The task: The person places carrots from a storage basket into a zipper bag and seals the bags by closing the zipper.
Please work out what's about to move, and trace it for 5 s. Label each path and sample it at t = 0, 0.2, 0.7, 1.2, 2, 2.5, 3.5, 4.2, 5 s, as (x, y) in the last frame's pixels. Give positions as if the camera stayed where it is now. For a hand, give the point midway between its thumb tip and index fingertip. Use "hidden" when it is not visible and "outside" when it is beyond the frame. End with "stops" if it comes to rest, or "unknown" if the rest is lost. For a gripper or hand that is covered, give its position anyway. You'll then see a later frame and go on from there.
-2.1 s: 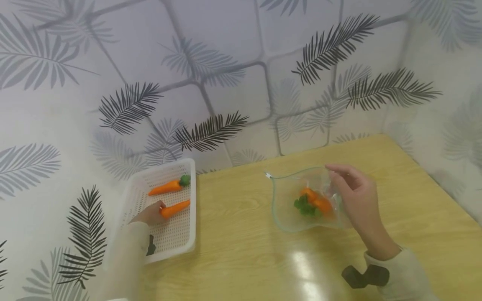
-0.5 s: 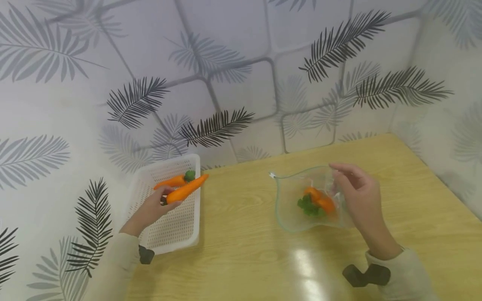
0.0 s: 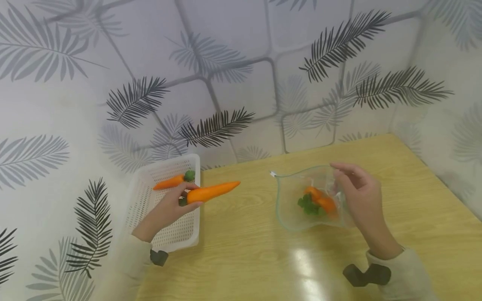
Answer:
long orange carrot with green top: (211, 192) (221, 195) (245, 199) (256, 199) (277, 212) (286, 216) (310, 220) stops
left hand: (205, 193) (213, 194) (232, 197) (243, 197) (262, 206) (270, 211) (279, 217) (262, 208) (203, 166)

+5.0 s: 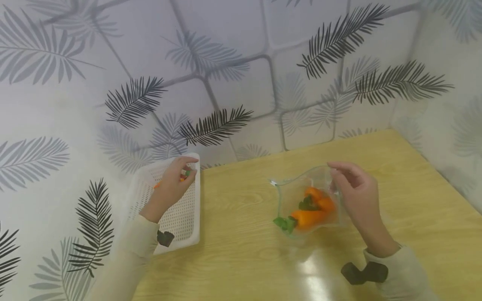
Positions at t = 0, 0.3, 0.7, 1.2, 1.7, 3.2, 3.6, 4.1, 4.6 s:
orange carrot with green top: (172, 181) (172, 181) (172, 181) (172, 181) (172, 179) (170, 189) (169, 191) (181, 183) (183, 170)
left hand: (202, 165) (186, 163) (183, 166) (188, 173) (190, 179) (189, 188) (188, 190) (193, 182) (191, 170)

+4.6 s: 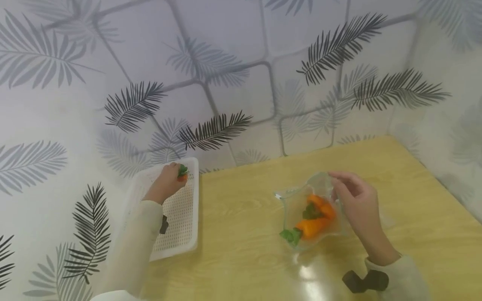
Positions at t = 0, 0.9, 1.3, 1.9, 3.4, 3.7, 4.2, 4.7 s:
orange carrot with green top: (182, 176) (225, 172) (244, 190) (268, 210) (279, 205) (283, 205) (298, 213) (298, 213)
left hand: (190, 174) (226, 176) (240, 195) (262, 212) (273, 204) (277, 205) (281, 202) (273, 196)

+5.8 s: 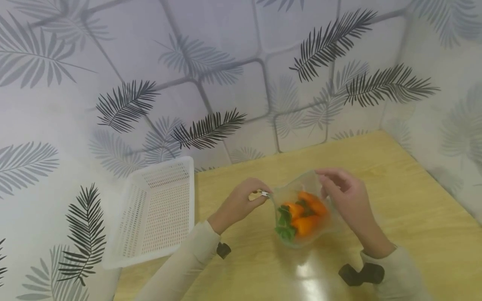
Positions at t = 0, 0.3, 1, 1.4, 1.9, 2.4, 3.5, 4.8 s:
clear zipper bag with green print: (304, 209) (302, 208) (291, 210) (279, 205) (270, 199) (272, 193) (283, 182) (282, 176)
left hand: (269, 192) (264, 188) (248, 176) (239, 169) (232, 164) (231, 164) (223, 160) (225, 161)
right hand: (314, 174) (315, 173) (317, 192) (306, 216) (290, 221) (294, 209) (321, 144) (326, 128)

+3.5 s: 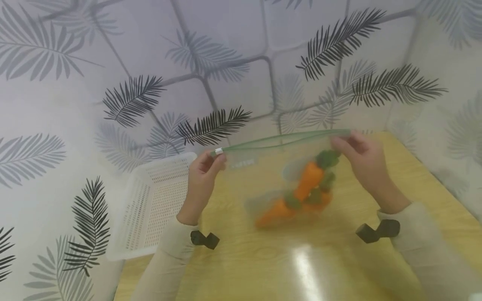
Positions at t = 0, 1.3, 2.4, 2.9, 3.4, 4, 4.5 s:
clear zipper bag with green print: (288, 180) (287, 175) (299, 188) (298, 190) (297, 191) (289, 186) (278, 181)
left hand: (228, 157) (230, 158) (247, 163) (248, 164) (248, 164) (239, 164) (228, 163)
right hand: (326, 144) (332, 127) (248, 154) (248, 158) (254, 158) (270, 159) (292, 152)

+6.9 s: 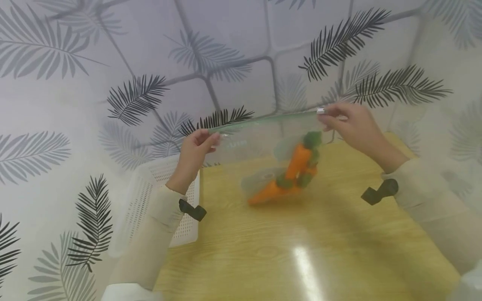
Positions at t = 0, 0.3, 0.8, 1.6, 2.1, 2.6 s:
clear zipper bag with green print: (271, 160) (270, 146) (267, 136) (280, 164) (277, 182) (277, 190)
left hand: (221, 137) (221, 128) (224, 120) (244, 165) (257, 210) (264, 221)
right hand: (314, 121) (308, 109) (303, 104) (318, 155) (313, 199) (310, 215)

